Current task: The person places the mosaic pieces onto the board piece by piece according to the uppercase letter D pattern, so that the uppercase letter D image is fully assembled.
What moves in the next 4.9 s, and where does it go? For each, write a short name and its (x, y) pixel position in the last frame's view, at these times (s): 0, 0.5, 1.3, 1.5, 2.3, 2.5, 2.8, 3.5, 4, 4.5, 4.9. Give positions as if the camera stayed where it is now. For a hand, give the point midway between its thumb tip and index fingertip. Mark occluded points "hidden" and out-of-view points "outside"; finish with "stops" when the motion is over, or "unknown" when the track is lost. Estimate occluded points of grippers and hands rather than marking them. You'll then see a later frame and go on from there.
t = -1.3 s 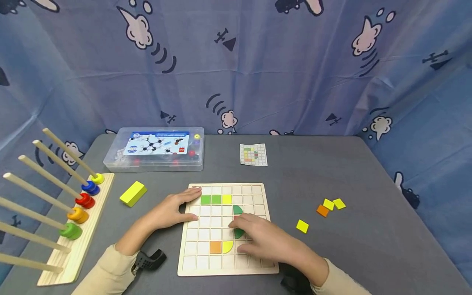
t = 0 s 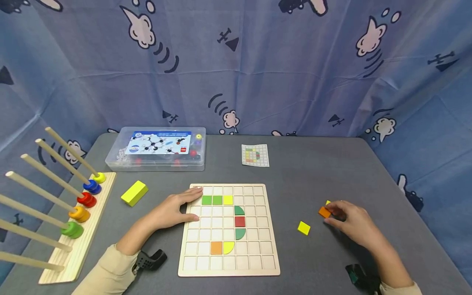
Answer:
orange square tile: (324, 212) (326, 213) (281, 226) (263, 235) (209, 249) (205, 247) stops
right hand: (332, 215) (333, 216) (287, 228) (270, 237) (217, 248) (213, 247) (212, 247) (219, 242) (271, 224) (308, 221) (309, 227)

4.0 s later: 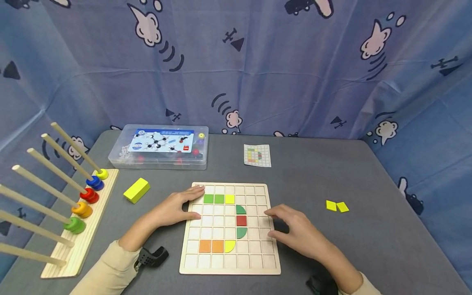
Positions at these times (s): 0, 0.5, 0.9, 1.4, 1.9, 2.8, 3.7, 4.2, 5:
yellow square tile: (305, 228) (305, 228) (305, 227) (304, 225) (266, 221) (209, 231) stops
right hand: (273, 224) (310, 222) (310, 228) (309, 226) (273, 223) (216, 232) (216, 229) (258, 214) (332, 201)

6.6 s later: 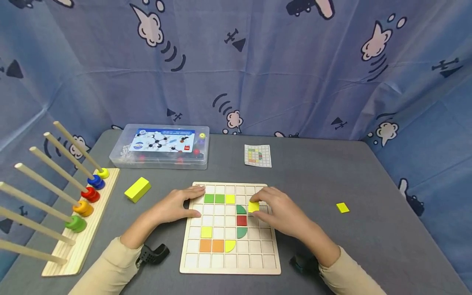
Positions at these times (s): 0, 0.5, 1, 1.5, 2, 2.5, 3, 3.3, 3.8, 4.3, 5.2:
yellow square tile: (254, 206) (215, 214) (206, 218) stops
yellow square tile: (342, 207) (342, 207) (342, 207) (342, 207) (342, 207) (342, 207) (343, 208) (338, 207) (304, 204) (250, 205) hidden
right hand: (259, 208) (221, 215) (213, 219) (227, 213) (286, 207) (339, 202) (348, 209) (343, 208) (309, 205) (256, 206) unknown

